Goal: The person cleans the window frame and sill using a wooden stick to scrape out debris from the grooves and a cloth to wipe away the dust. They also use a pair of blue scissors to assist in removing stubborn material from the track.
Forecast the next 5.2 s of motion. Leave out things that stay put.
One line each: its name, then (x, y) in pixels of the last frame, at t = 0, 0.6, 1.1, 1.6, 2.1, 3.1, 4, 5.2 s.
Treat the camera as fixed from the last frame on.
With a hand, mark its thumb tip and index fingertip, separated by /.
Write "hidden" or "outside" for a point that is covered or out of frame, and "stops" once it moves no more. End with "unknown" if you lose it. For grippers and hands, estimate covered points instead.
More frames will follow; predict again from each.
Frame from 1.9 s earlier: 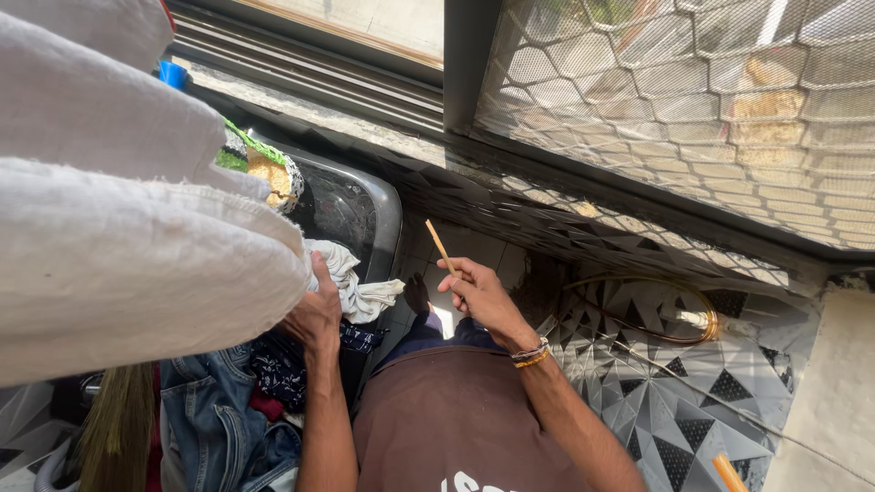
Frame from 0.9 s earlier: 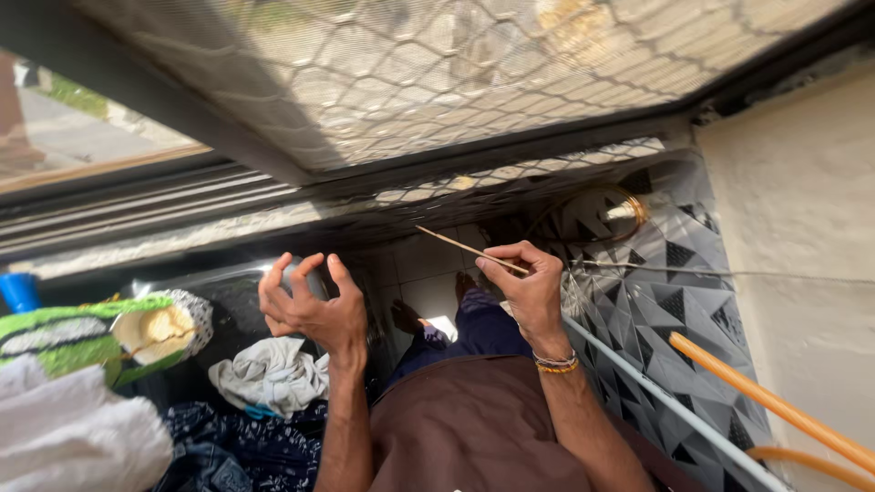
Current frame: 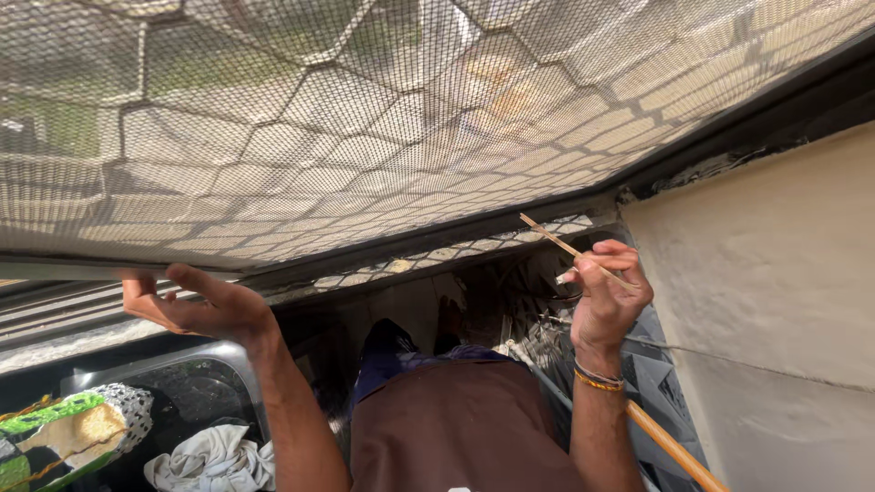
thin wooden stick: (577, 254) (591, 251) (612, 252) (628, 269) (598, 248) (520, 231) (349, 380) (238, 421)
sliding mesh window screen: (342, 130) (324, 121) (282, 116) (264, 157) (150, 275) (110, 305) stops
left hand: (170, 274)/(155, 257) (131, 297)/(95, 297) (268, 265)/(208, 302) (489, 174)/(448, 196) (286, 243)/(221, 267) (272, 318)/(233, 332) (179, 483)/(183, 466) outside
right hand: (587, 261)/(593, 261) (604, 241)/(606, 237) (613, 253)/(610, 246) (629, 267)/(626, 266) (605, 236)/(601, 232) (519, 234)/(521, 223) (353, 373)/(352, 370) (239, 414)/(240, 413)

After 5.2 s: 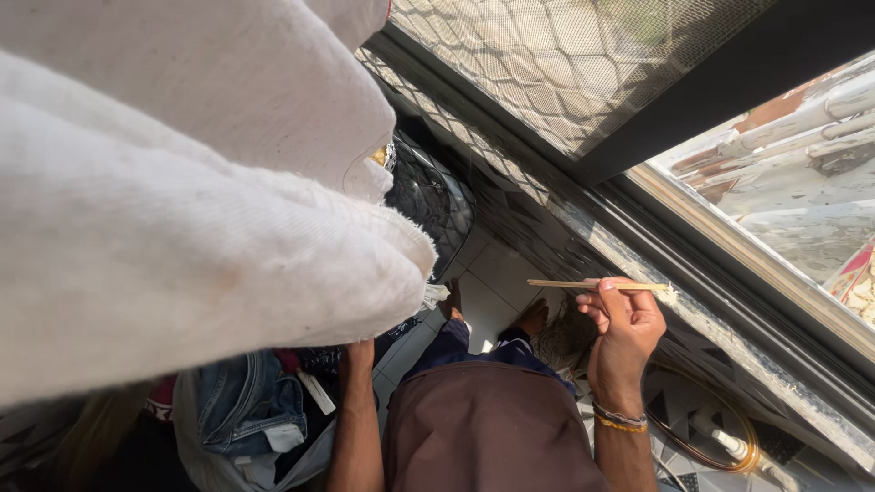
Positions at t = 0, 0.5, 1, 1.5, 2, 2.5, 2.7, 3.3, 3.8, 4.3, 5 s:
thin wooden stick: (597, 284) (633, 302) (737, 351) outside outside outside outside outside outside outside outside
left hand: (370, 304)/(358, 291) (368, 267)/(362, 259) (373, 240)/(369, 244) (776, 384)/(766, 377) outside outside outside outside outside outside outside
right hand: (611, 282)/(605, 280) (647, 302)/(641, 298) (754, 355)/(748, 349) outside outside outside outside outside outside outside outside

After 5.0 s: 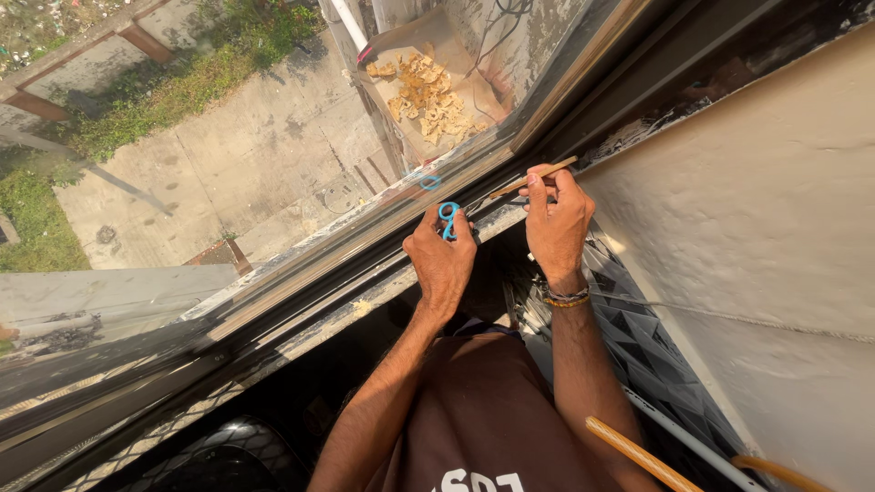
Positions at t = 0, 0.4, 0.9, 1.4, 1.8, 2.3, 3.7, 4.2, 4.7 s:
thin wooden stick: (535, 176) (529, 179) (556, 189) (493, 232) (489, 242) (495, 260) (492, 202) (479, 201) (472, 202)
small blue scissors: (455, 219) (456, 220) (411, 262) (347, 322) (327, 335) (319, 363) (374, 274) (385, 261) (391, 257)
left hand: (460, 213)/(460, 212) (462, 213)/(463, 215) (419, 262)/(416, 248) (343, 322)/(344, 320) (326, 331)/(327, 332) (315, 370)/(318, 364) (372, 275)/(372, 269) (386, 261)/(385, 258) (391, 255)/(389, 252)
right hand: (531, 174)/(530, 170) (526, 176)/(524, 175) (560, 175)/(545, 177) (484, 236)/(474, 236) (481, 245)/(468, 246) (493, 250)/(483, 249) (488, 196)/(491, 195) (475, 194)/(479, 193) (468, 195)/(473, 195)

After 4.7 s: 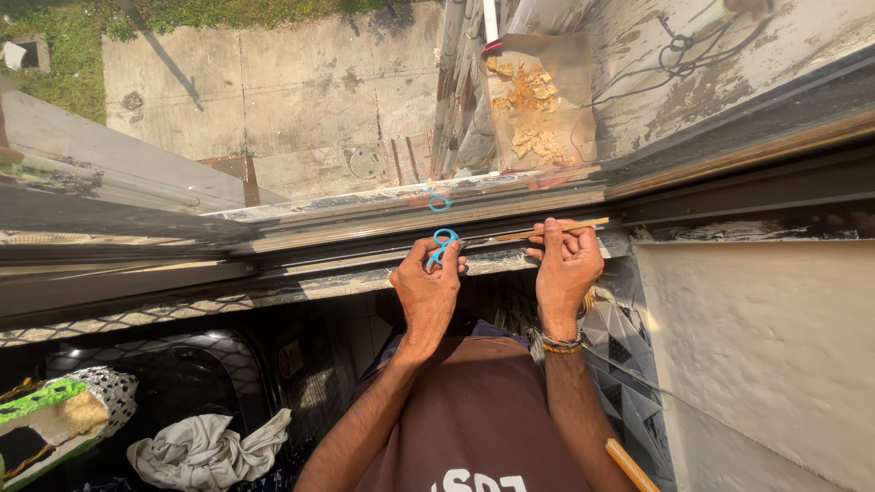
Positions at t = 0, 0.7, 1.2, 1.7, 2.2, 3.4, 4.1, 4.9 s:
thin wooden stick: (551, 230) (547, 227) (546, 228) (538, 227) (542, 231) (474, 239) stops
small blue scissors: (453, 246) (453, 242) (445, 245) (446, 245) (436, 250) (368, 265) (376, 257) (378, 256)
left hand: (455, 245)/(452, 240) (454, 241)/(453, 238) (445, 243)/(442, 239) (448, 243)/(447, 239) (438, 248)/(435, 243) (370, 262)/(369, 257) (377, 253)/(377, 250) (377, 254)/(376, 248)
right hand: (551, 221)/(554, 224) (545, 218)/(547, 222) (545, 220)/(547, 224) (536, 218)/(538, 223) (542, 221)/(543, 223) (469, 232)/(471, 233) stops

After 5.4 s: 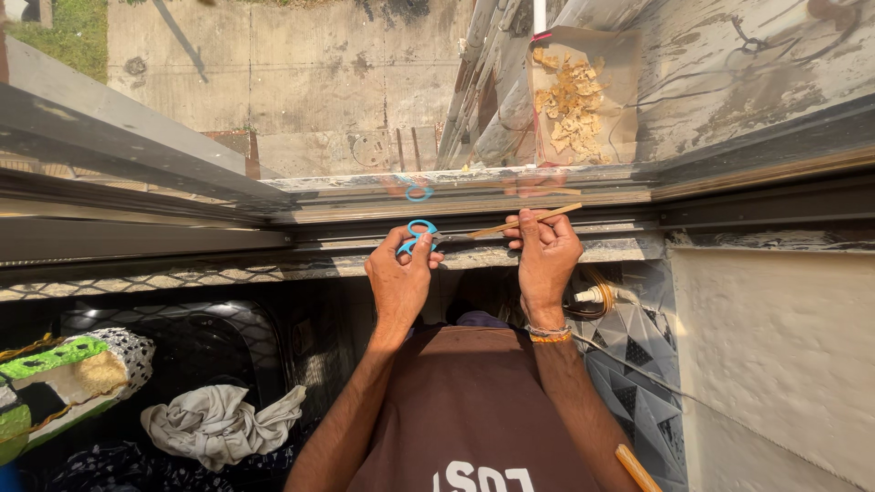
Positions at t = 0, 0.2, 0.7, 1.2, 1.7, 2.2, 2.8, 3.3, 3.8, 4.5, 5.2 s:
thin wooden stick: (526, 220) (532, 226) (491, 275) (446, 327) (380, 359) (388, 403) (415, 310) (430, 254) (436, 238) (426, 235) (423, 236)
small blue scissors: (428, 238) (421, 249) (457, 309) (462, 326) (421, 326) (497, 292) (575, 282) (590, 249) (582, 227) (535, 223) (521, 227)
left hand: (428, 235)/(428, 231) (424, 247)/(427, 241) (461, 314)/(458, 302) (444, 337)/(433, 299) (370, 357)/(376, 349) (358, 400)/(368, 408) (391, 319)/(400, 320) (413, 259)/(415, 261) (419, 242)/(416, 248) (407, 246)/(412, 236) (411, 243)/(411, 235)
right hand: (525, 212)/(525, 215) (539, 213)/(532, 220) (483, 283)/(471, 259) (446, 340)/(465, 350) (403, 326)/(392, 351) (482, 290)/(487, 270) (568, 268)/(565, 257) (590, 237)/(583, 237) (580, 214)/(579, 214) (532, 213)/(533, 216) (517, 215)/(519, 219)

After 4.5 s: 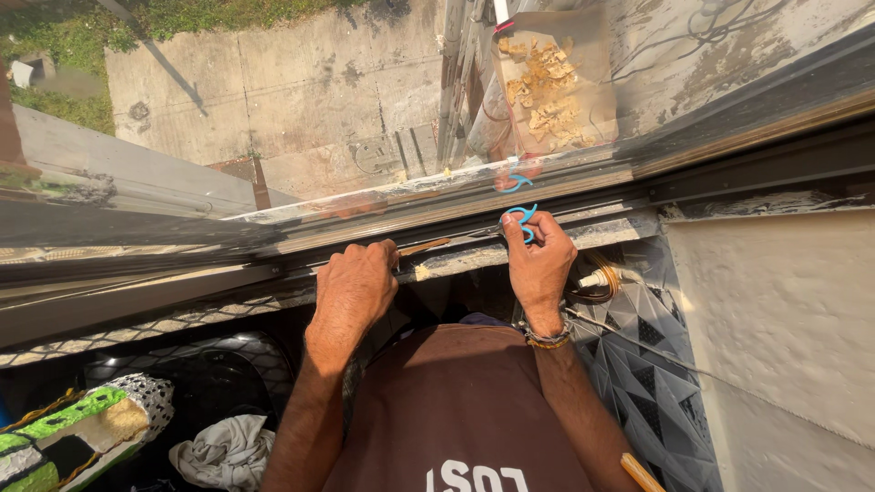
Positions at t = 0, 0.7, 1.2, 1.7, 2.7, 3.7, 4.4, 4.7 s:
small blue scissors: (513, 227) (498, 232) (502, 234) (502, 230) (498, 229) (494, 232) (505, 234) (502, 233)
left hand: (386, 266)/(392, 254) (390, 261)/(391, 253) (389, 265)/(393, 255) (390, 262)/(391, 255) (387, 269)/(393, 257) (393, 264)/(394, 257) (379, 269)/(383, 269) (387, 265)/(388, 263)
right hand: (508, 216)/(510, 220) (492, 221)/(496, 224) (497, 224)/(503, 226) (496, 222)/(500, 223) (492, 224)/(494, 224) (492, 226)/(493, 227) (506, 226)/(508, 228) (501, 223)/(503, 225)

